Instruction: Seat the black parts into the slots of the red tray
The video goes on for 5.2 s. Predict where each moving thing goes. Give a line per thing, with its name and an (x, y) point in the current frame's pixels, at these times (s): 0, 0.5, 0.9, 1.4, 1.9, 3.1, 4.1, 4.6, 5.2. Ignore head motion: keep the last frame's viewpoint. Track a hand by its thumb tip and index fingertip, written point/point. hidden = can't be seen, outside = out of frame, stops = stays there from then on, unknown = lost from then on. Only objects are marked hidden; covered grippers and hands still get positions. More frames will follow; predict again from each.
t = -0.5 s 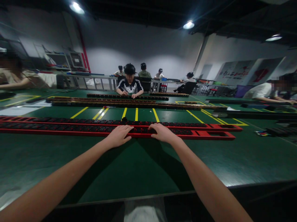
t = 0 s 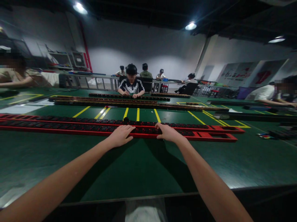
right hand: (157, 138)/(155, 129) (161, 137)/(162, 128) (160, 137)/(161, 128) (163, 137)/(161, 121) (164, 137)/(159, 124) (161, 138)/(157, 125) (167, 137)/(166, 130) stops

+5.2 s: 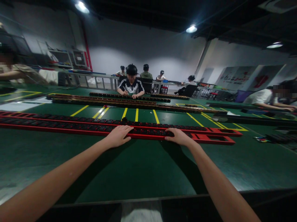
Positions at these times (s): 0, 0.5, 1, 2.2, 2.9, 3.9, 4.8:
right hand: (165, 138)/(165, 131) (163, 129)/(166, 133) (163, 129)/(167, 133) (171, 129)/(172, 133) (168, 129)/(172, 134) stops

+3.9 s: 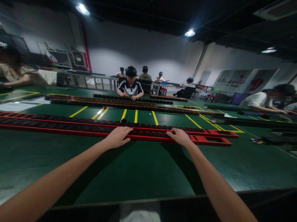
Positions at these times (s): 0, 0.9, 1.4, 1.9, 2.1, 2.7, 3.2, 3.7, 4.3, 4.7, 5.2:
right hand: (167, 132)/(170, 135) (167, 132)/(170, 135) (170, 130)/(171, 135) (170, 132)/(171, 135) (171, 132)/(171, 135) (170, 132)/(171, 135) (172, 131)/(172, 135) stops

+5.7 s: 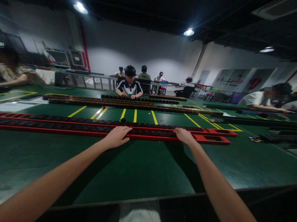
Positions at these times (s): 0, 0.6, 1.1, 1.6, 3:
left hand: (129, 138)/(133, 129) (129, 138)/(132, 129) (130, 138)/(132, 129) (129, 138)/(132, 129) (129, 138)/(122, 134)
right hand: (177, 131)/(174, 133) (177, 131)/(173, 133) (181, 131)/(181, 134) (180, 131)/(179, 133) (193, 132)/(193, 138)

